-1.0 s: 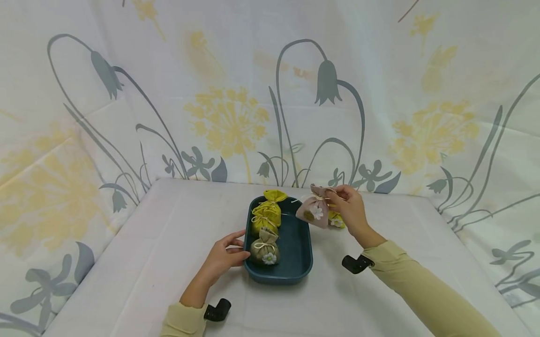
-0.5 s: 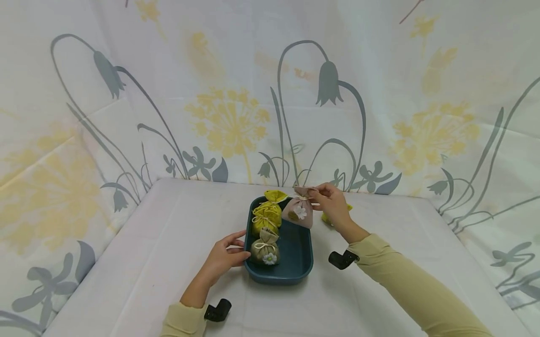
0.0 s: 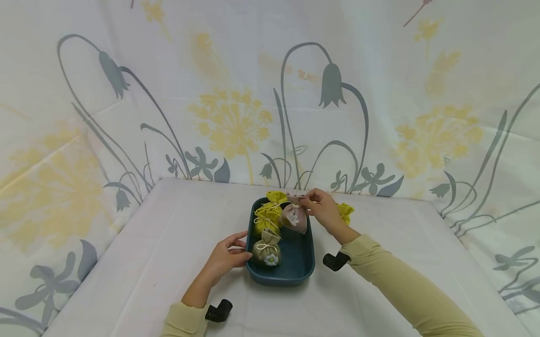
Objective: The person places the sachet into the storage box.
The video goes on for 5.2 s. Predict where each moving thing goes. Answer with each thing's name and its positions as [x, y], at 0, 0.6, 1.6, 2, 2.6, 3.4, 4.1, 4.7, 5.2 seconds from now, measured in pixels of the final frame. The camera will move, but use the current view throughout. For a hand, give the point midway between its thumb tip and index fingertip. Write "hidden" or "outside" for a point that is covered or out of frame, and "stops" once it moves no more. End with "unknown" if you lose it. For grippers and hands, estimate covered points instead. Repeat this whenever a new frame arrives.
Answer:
yellow cloth sachet: [343, 213] [343, 213] [343, 213] [343, 213] [343, 213] [340, 218] [339, 225] [338, 236] [338, 228]
right hand: [303, 199] [303, 211] [323, 217] [335, 227] [350, 226] [345, 210] [344, 214] [346, 220] [347, 213]

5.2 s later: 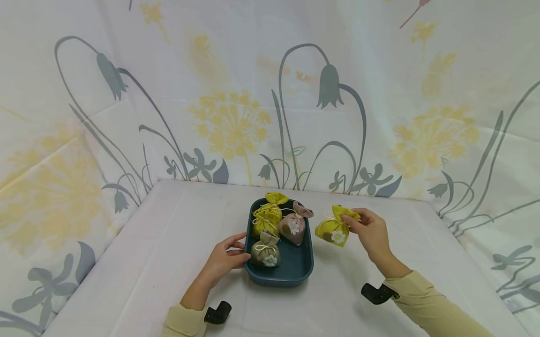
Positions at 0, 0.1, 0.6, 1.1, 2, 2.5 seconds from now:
yellow cloth sachet: [334, 228] [332, 226] [315, 222] [296, 228] [291, 243] [292, 243]
right hand: [345, 213] [343, 211] [325, 206] [305, 212] [295, 229] [301, 227]

